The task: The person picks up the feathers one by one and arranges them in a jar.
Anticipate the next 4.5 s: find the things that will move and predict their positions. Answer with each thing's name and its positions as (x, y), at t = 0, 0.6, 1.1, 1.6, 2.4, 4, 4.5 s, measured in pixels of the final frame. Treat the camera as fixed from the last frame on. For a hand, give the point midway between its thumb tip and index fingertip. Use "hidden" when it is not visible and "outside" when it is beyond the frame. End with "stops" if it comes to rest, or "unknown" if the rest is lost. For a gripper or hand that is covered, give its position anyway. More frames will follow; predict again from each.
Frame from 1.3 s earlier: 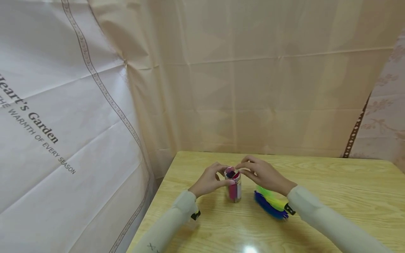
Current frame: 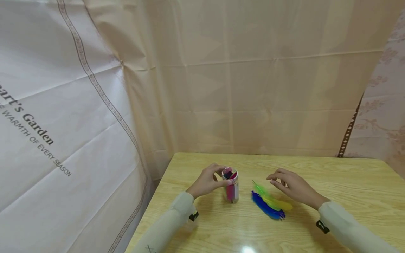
right hand: (269, 181) (281, 189) (285, 195) (285, 201) (289, 206) unknown

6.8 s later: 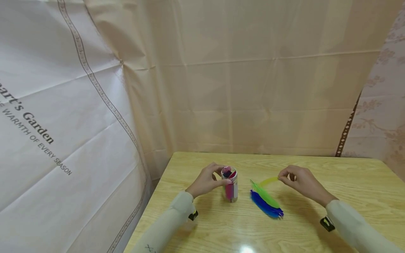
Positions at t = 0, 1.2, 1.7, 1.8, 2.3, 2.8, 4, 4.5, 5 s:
yellow feather: (269, 181) (262, 175) (257, 172) (257, 171) (255, 168) (251, 164) (240, 166) (233, 170) (229, 172)
right hand: (280, 178) (274, 172) (270, 169) (270, 168) (267, 165) (264, 162) (249, 163) (241, 167) (234, 171)

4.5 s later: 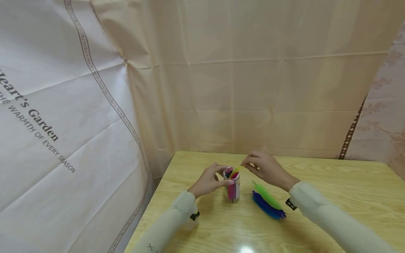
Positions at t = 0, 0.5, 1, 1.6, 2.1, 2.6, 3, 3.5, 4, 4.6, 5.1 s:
right hand: (244, 167) (237, 171) (232, 174) (233, 172) (244, 170) (255, 175) (262, 180) (269, 185) (273, 191) (274, 196) (274, 200)

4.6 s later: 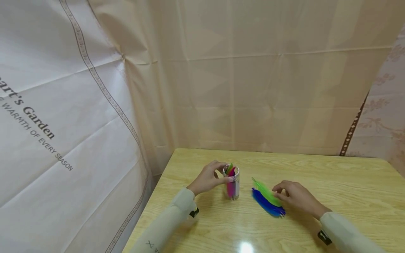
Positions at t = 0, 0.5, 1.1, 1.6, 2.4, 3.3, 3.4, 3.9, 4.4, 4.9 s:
green feather: (267, 193) (266, 192) (265, 192) (264, 191) (266, 190) (267, 183) (268, 183) (269, 180) (268, 177) (268, 174)
right hand: (274, 193) (274, 198) (276, 202) (277, 198) (279, 189) (280, 182) (280, 181) (282, 179) (281, 176) (281, 173)

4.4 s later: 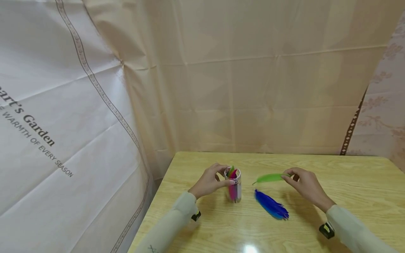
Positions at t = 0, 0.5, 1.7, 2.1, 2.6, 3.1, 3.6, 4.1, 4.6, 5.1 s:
green feather: (270, 178) (269, 175) (267, 172) (266, 170) (266, 169) (265, 166) (264, 164) (261, 162) (258, 160) (255, 163)
right hand: (283, 177) (283, 173) (282, 170) (281, 168) (281, 167) (279, 165) (279, 163) (277, 161) (275, 159) (271, 160)

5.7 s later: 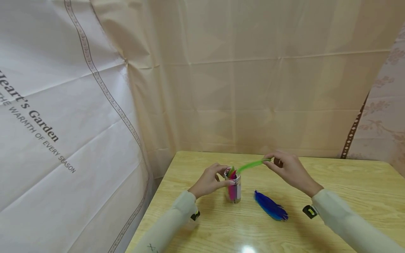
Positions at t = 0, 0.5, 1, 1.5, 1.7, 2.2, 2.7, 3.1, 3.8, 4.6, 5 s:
green feather: (250, 166) (245, 168) (240, 170) (236, 174) (234, 177) (232, 180) (232, 181) (232, 185) stops
right hand: (264, 163) (259, 165) (249, 167) (241, 171) (238, 174) (232, 175) (235, 172) (233, 176) (240, 170) (255, 175) (262, 178)

